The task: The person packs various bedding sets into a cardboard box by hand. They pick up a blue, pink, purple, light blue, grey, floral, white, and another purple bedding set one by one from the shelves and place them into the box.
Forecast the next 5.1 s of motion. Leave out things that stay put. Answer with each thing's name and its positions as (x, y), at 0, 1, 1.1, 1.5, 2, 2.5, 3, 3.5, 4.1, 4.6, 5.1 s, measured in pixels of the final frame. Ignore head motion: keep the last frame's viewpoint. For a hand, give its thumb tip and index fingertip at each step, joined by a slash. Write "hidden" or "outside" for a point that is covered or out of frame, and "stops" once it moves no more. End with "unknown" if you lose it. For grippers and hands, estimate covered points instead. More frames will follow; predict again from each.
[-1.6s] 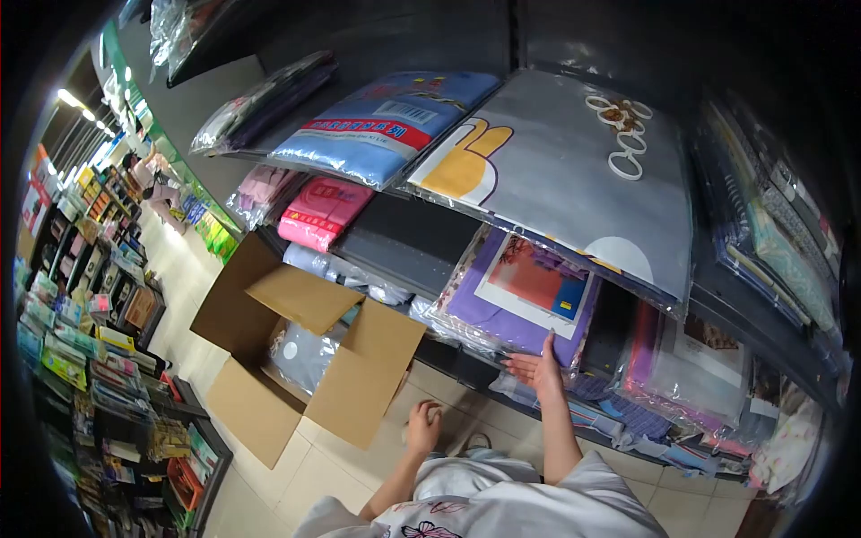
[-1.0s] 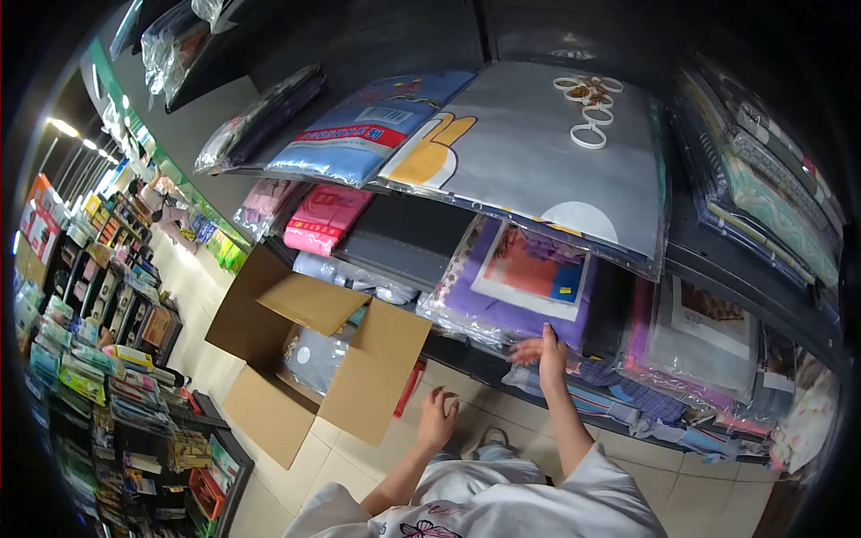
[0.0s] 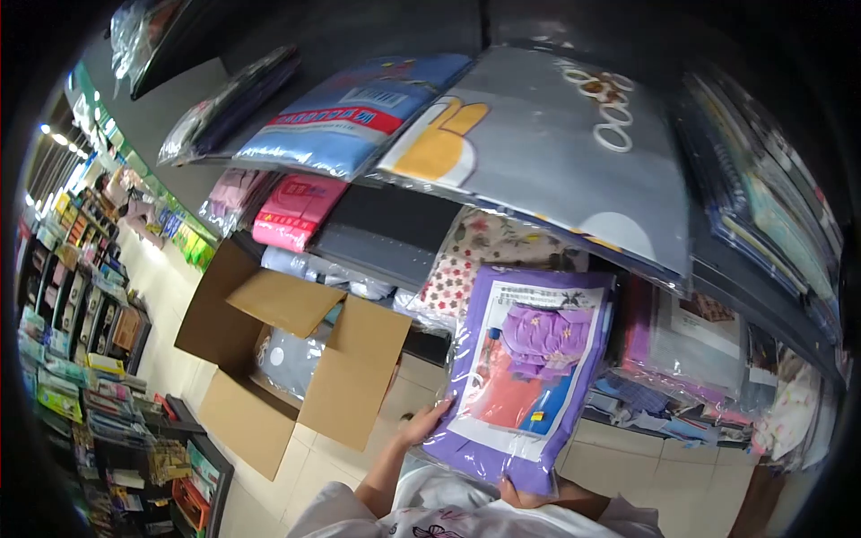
violet bedding package with photo label: (522, 373) (269, 405) (252, 408) (231, 393) (243, 356) (253, 323) (294, 349) stops
white floral bedding package: (487, 256) (487, 256) (487, 256) (487, 256) (487, 256) (487, 256) (487, 256) (487, 256) (487, 256) (487, 256) (505, 284)
left hand: (448, 399)/(452, 408) (255, 445)/(271, 460) (242, 446)/(260, 459) (212, 429)/(224, 439) (212, 379)/(222, 386) (225, 354)/(233, 357) (282, 381)/(291, 390) (290, 387)/(297, 402) (302, 395)/(295, 398) (371, 511)/(357, 507) (383, 471)/(377, 472)
right hand: (496, 477)/(504, 466) (282, 458)/(277, 450) (250, 441)/(256, 443) (239, 377)/(245, 385) (258, 345)/(269, 355) (269, 317)/(285, 326) (317, 342)/(326, 346) (383, 389)/(385, 399) (387, 383)/(389, 388) (505, 330)/(476, 339) (509, 325)/(500, 339)

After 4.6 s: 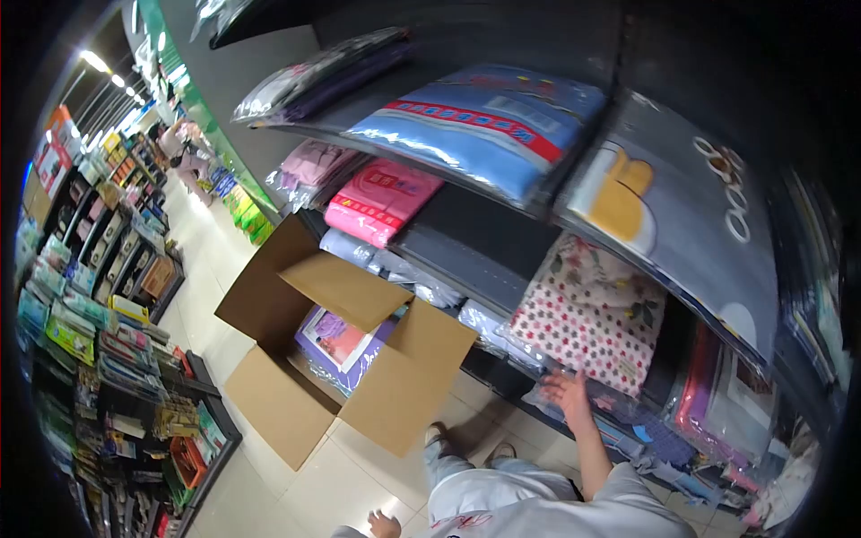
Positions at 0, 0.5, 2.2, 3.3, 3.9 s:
white floral bedding package: (589, 316) (584, 323) (436, 435) (286, 337) (325, 325)
left hand: (394, 517)/(379, 510) (416, 481)/(408, 480) (353, 418)/(370, 425) (262, 344)/(275, 356) (307, 349)/(321, 357)
right hand: (583, 369)/(551, 372) (584, 364)/(568, 374) (419, 498)/(445, 513) (325, 353)/(346, 361) (358, 326)/(376, 328)

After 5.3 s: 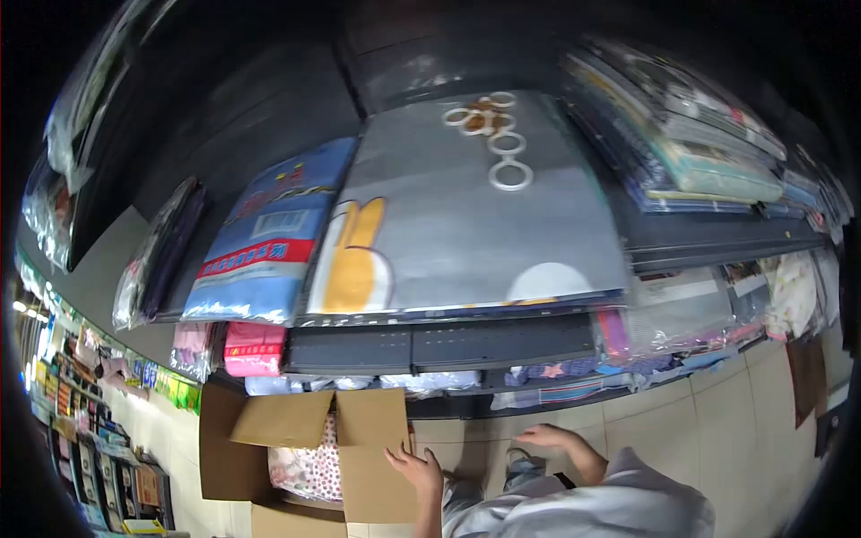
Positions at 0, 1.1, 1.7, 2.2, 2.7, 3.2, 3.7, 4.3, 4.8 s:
grey bedding package with plaid bed photo: (677, 309) (661, 300) (631, 354) (573, 383) (477, 417) (348, 476) (330, 512) (318, 458) (309, 470)
left hand: (428, 453)/(399, 445) (517, 431)/(513, 426) (559, 472)/(562, 447) (487, 454)/(492, 439) (407, 480)/(416, 481) (355, 525)/(359, 522) (309, 525)/(317, 531) (288, 506)/(286, 507) (327, 474)/(308, 476)
right hand: (516, 438)/(520, 440) (663, 328)/(637, 353) (599, 450)/(597, 437) (586, 459)/(579, 444) (522, 420)/(530, 415) (354, 495)/(353, 485) (354, 499)/(368, 500) (326, 428)/(327, 432) (331, 436)/(338, 437)

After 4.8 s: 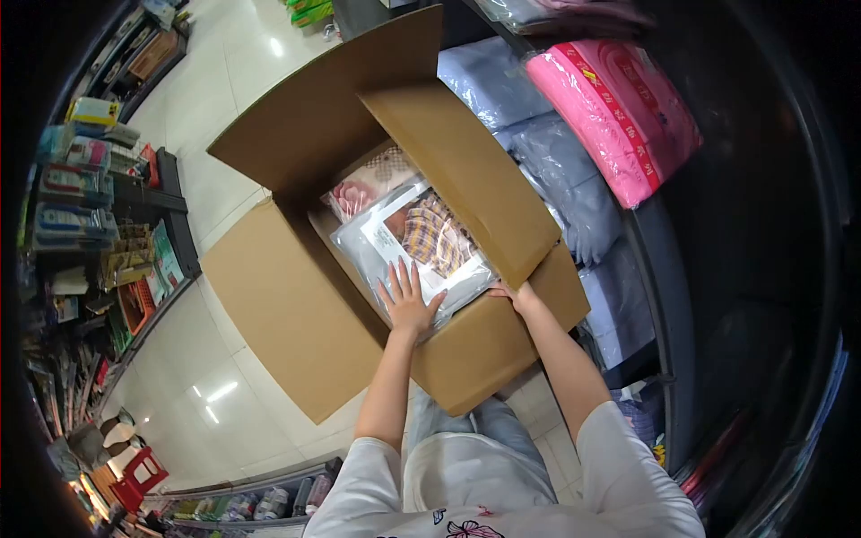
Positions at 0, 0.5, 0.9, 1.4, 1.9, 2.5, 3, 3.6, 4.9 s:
grey fabric package with white rings: hidden hidden hidden hidden (708, 517) (708, 517) (708, 517) (708, 517) (665, 490)
left hand: (444, 294)/(411, 263) (446, 291)/(409, 263) (445, 291)/(411, 264) (473, 394)/(483, 388) (628, 499)/(634, 499) outside outside outside (620, 530)/(618, 517)
right hand: (500, 263)/(493, 263) (504, 261)/(495, 263) (539, 319)/(527, 322) (538, 465)/(534, 467) (620, 520)/(619, 515) (681, 523)/(696, 525) (689, 518)/(703, 519) (689, 518)/(702, 517) (660, 520)/(654, 512)

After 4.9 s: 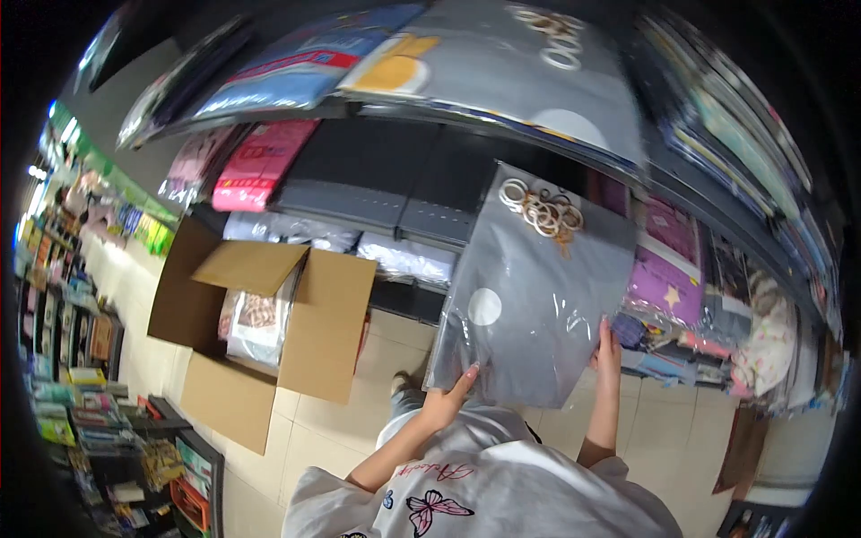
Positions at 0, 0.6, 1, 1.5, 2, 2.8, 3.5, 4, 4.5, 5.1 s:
grey fabric package with white rings: (531, 293) (323, 343) (250, 367) (267, 340) (247, 328) (256, 329) stops
left hand: (470, 371)/(470, 363) (283, 383)/(287, 375) (232, 413)/(236, 408) (261, 392)/(272, 387) (272, 357)/(269, 359) (275, 365)/(261, 356) (308, 406)/(286, 402) (323, 395)/(301, 387) (530, 354)/(534, 341) (580, 332)/(583, 324)
right hand: (604, 322)/(596, 325) (371, 320)/(396, 333) (277, 347)/(299, 346) (291, 331)/(298, 340) (295, 330)/(300, 334) (464, 408)/(468, 412) (656, 303)/(625, 303) (646, 289)/(619, 311) (645, 291)/(618, 316) (651, 297)/(623, 322)

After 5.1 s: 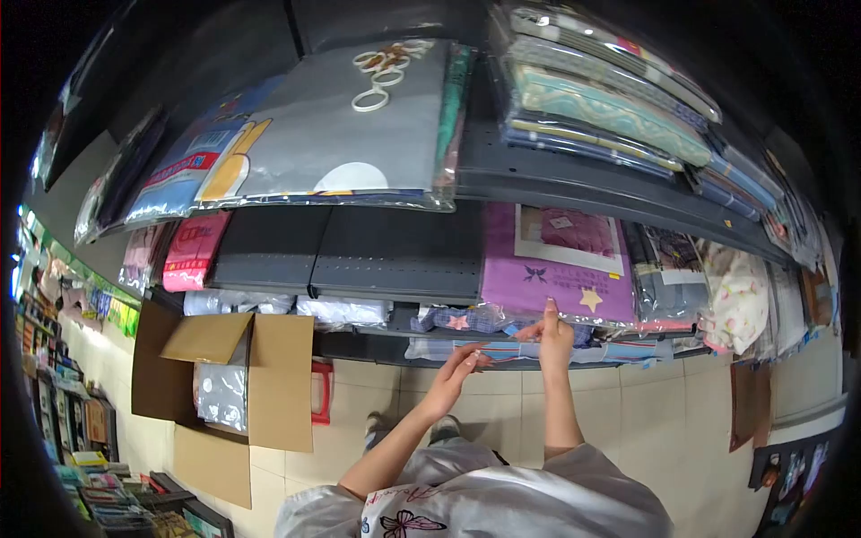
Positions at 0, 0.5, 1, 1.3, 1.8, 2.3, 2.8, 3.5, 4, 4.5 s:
pinkish-purple bedding package with star: (557, 262) (557, 263) (546, 279) (521, 301) (522, 298) (425, 325) (305, 346) (261, 335) (237, 363) (229, 393)
left hand: (472, 357)/(482, 346) (464, 340)/(476, 334) (475, 360)/(488, 354) (464, 361)/(471, 354) (450, 374)/(465, 370) (352, 372)/(368, 371) (253, 394)/(267, 389) (242, 415)/(248, 406) (233, 409)/(239, 407) (221, 436)/(230, 435)
right hand: (552, 302)/(530, 334) (563, 288)/(534, 317) (542, 337)/(517, 365) (489, 410)/(483, 411) (549, 353)/(542, 351) (474, 362)/(476, 363) (334, 385)/(344, 377) (269, 397)/(270, 384) (254, 417)/(257, 407) (238, 424)/(233, 408)

